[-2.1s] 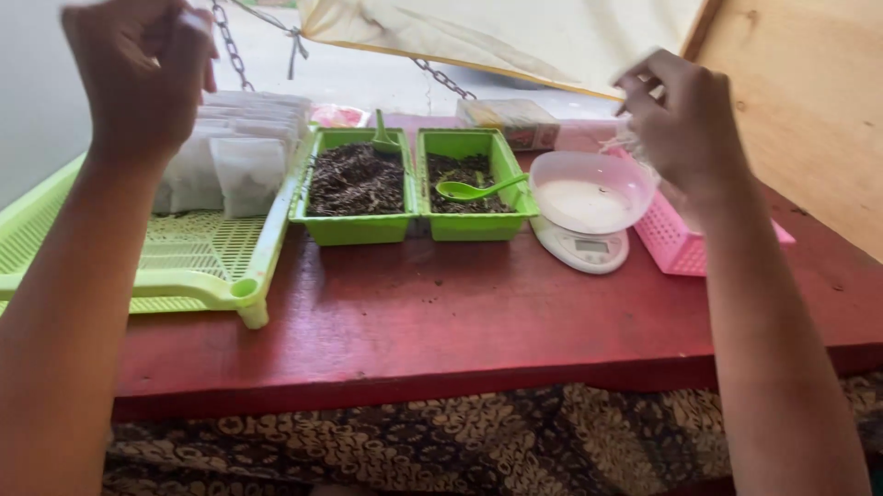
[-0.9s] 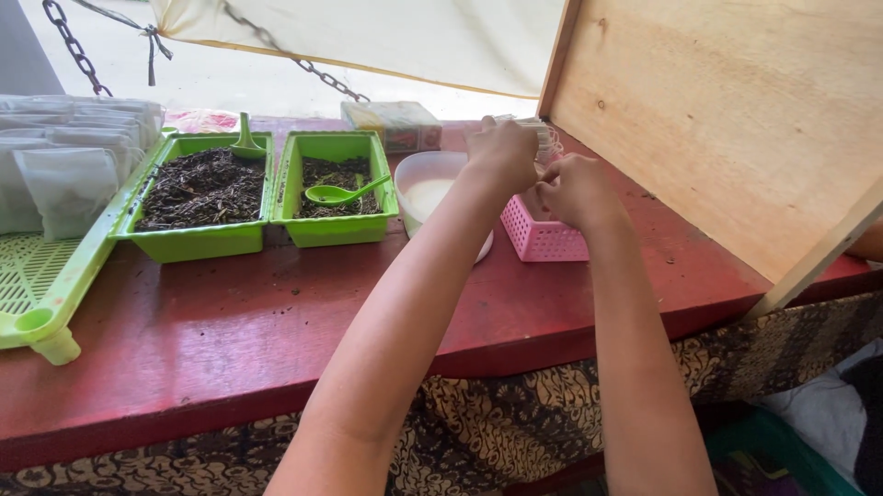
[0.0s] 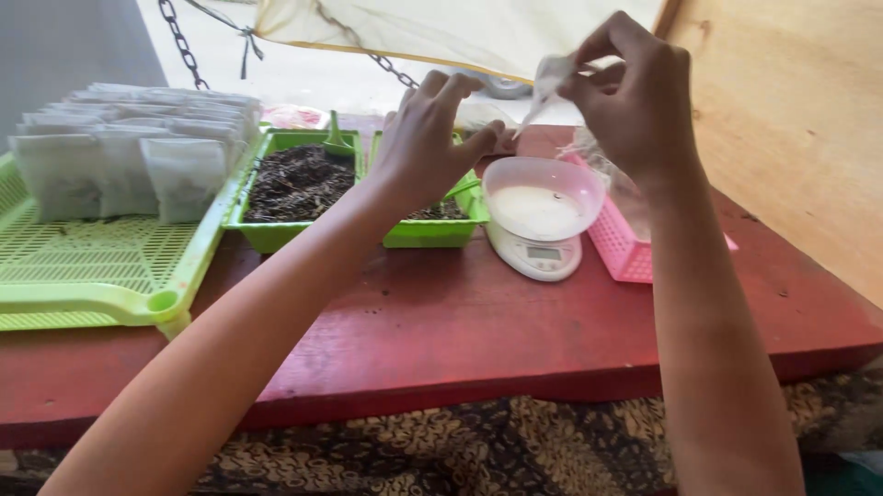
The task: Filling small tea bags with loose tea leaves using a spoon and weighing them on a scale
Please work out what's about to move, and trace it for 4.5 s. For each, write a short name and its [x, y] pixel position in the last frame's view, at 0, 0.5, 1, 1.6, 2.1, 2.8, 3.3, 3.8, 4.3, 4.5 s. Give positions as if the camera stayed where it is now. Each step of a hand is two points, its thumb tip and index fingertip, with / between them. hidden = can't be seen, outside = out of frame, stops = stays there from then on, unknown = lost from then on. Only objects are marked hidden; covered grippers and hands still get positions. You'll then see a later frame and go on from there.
small white tea bag: [546, 85] [436, 143] [435, 142] [433, 166] [433, 181] [428, 182] [430, 179] [397, 158] [394, 144] [386, 138]
green plastic spoon: [432, 197] [432, 197] [432, 197] hidden hidden hidden hidden [429, 197] [424, 172] [426, 150]
left hand: [498, 127]/[480, 90] [442, 172]/[438, 118] [425, 156]/[423, 162] [455, 200]/[427, 143] [451, 209]/[443, 154] [456, 208]/[430, 160] [444, 198]/[431, 165] [400, 145]/[400, 141] [398, 133]/[400, 122] [391, 123]/[399, 120]
right hand: [559, 79]/[578, 64] [469, 150]/[446, 129] [456, 152]/[444, 127] [455, 163]/[446, 156] [448, 175]/[449, 167] [439, 177]/[437, 168] [439, 169]/[440, 163] [450, 198]/[455, 192] [449, 170]/[445, 172] [446, 140]/[442, 144]

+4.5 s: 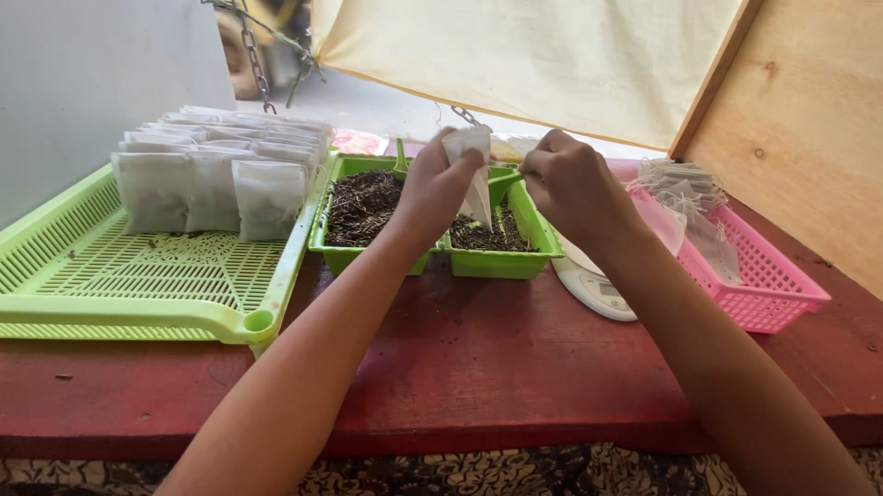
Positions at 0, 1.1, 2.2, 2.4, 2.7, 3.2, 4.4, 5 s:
small white tea bag: [472, 169] [475, 161] [456, 159] [473, 183] [472, 182] [468, 180] [479, 202] [476, 195]
green plastic spoon: [505, 182] [499, 221] [506, 226] [510, 223] [511, 224] [522, 209] [527, 187] [511, 180]
left hand: [480, 155]/[485, 152] [486, 170]/[480, 152] [461, 168]/[461, 146] [482, 192]/[480, 175] [481, 194]/[475, 182] [473, 184]/[471, 180] [499, 224]/[483, 197] [491, 211]/[478, 187]
right hand: [527, 173]/[522, 176] [520, 201]/[513, 207] [534, 207]/[513, 213] [531, 202]/[516, 214] [534, 199]/[518, 215] [562, 178]/[543, 191] [560, 164]/[542, 157] [529, 183]/[520, 172]

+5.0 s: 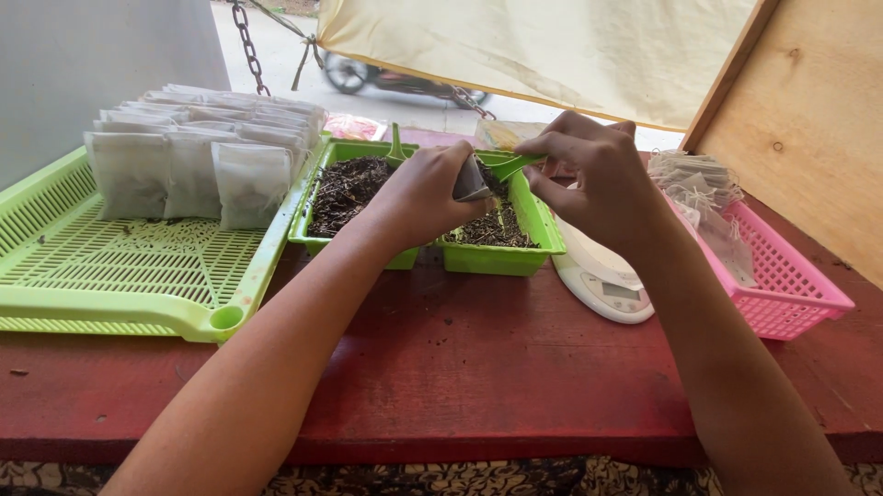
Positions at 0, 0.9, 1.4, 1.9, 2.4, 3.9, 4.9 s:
small white tea bag: [470, 183] [461, 165] [459, 173] [493, 177] [499, 142] [519, 137] [518, 136]
green plastic spoon: [508, 167] [545, 94] [510, 210] [508, 217] stops
left hand: [486, 201]/[473, 174] [484, 146]/[492, 153] [478, 146]/[498, 137] [485, 151]/[508, 127] [498, 158]/[491, 153] [506, 162]/[504, 146] [507, 168]/[502, 147]
right hand: [527, 170]/[518, 158] [580, 109]/[591, 114] [538, 196]/[534, 195] [498, 154]/[509, 170] [537, 136]/[528, 145] [516, 147]/[521, 152] [512, 162]/[527, 149]

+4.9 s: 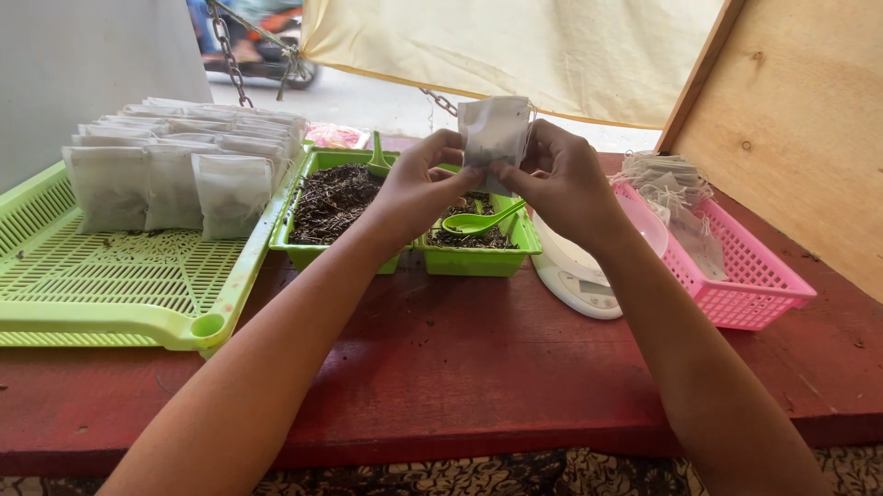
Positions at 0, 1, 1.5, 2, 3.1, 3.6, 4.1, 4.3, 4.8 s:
small white tea bag: [493, 142] [486, 137] [487, 134] [484, 143] [494, 158] [492, 150] [502, 118] [522, 135] [608, 158]
left hand: [483, 173]/[478, 153] [480, 175]/[468, 150] [478, 174]/[476, 154] [479, 160]/[480, 153] [482, 168]/[480, 162] [479, 163]/[472, 162] [490, 167]/[490, 160] [500, 167]/[498, 174] [583, 185]/[567, 165]
right hand: [487, 167]/[502, 155] [491, 167]/[499, 157] [488, 165]/[497, 160] [502, 167]/[511, 160] [503, 149]/[505, 149] [487, 168]/[507, 133] [496, 151]/[507, 141] [524, 159]/[526, 153] [589, 185]/[650, 141]

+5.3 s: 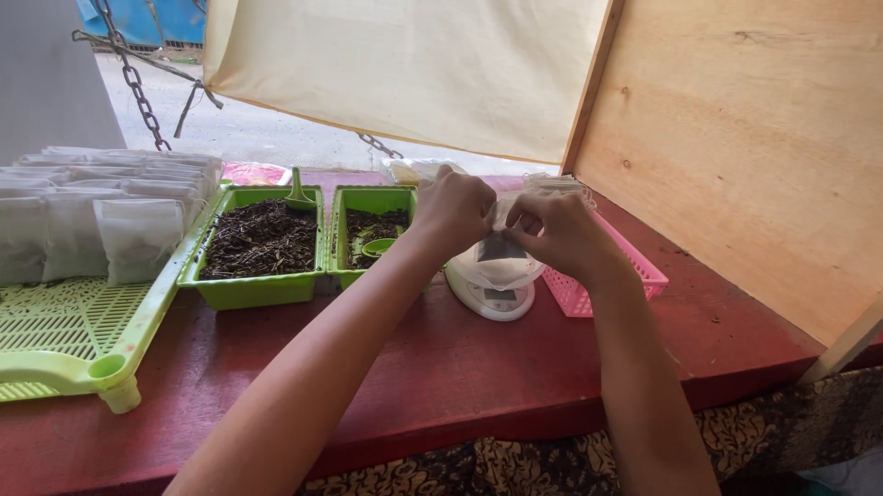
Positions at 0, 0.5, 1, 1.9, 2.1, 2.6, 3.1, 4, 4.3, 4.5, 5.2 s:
left hand: [490, 219]/[489, 219] [476, 204]/[467, 188] [457, 187]/[439, 202] [460, 195]/[431, 225] [459, 196]/[430, 226] [461, 198]/[430, 228] [455, 196]/[431, 221] [455, 200]/[430, 223] [454, 209]/[431, 225] stops
right hand: [507, 233]/[508, 225] [511, 195]/[525, 219] [542, 192]/[552, 209] [533, 195]/[533, 219] [531, 197]/[529, 221] [531, 196]/[531, 223] [542, 212]/[543, 218] stops

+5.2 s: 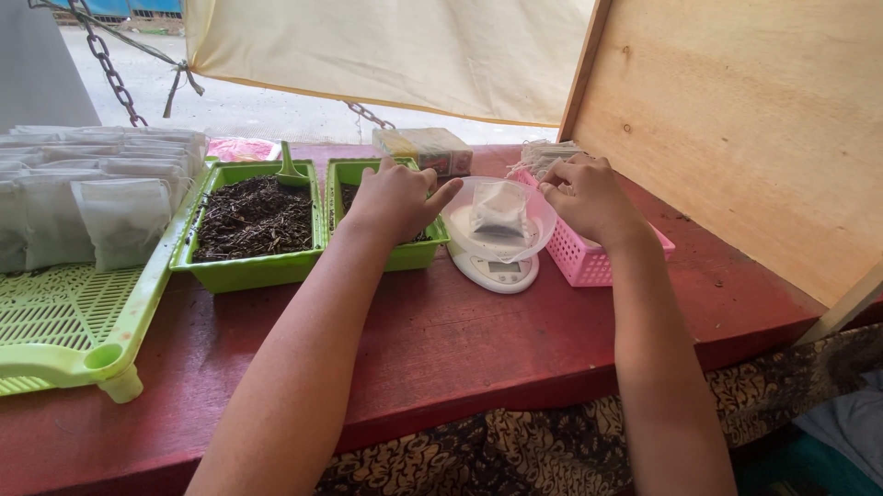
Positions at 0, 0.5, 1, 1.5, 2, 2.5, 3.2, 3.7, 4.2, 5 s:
small white tea bag: [498, 214] [498, 214] [498, 214] [498, 214] [498, 214] [498, 214] [502, 195] [443, 159] [180, 162] [38, 242]
left hand: [458, 180]/[429, 198] [459, 180]/[429, 197] [460, 179]/[428, 197] [460, 181]/[429, 197] [462, 170]/[439, 175] [504, 191]/[484, 222] [500, 181]/[493, 180] [434, 161]/[417, 123] [154, 134]/[126, 128] outside
right hand: [544, 188]/[539, 188] [542, 188]/[539, 189] [541, 187]/[540, 188] [541, 189]/[541, 190] [547, 178]/[546, 179] [509, 166]/[523, 210] [516, 172]/[537, 159] [443, 176]/[451, 157] [202, 146]/[210, 141] [63, 218]/[53, 206]

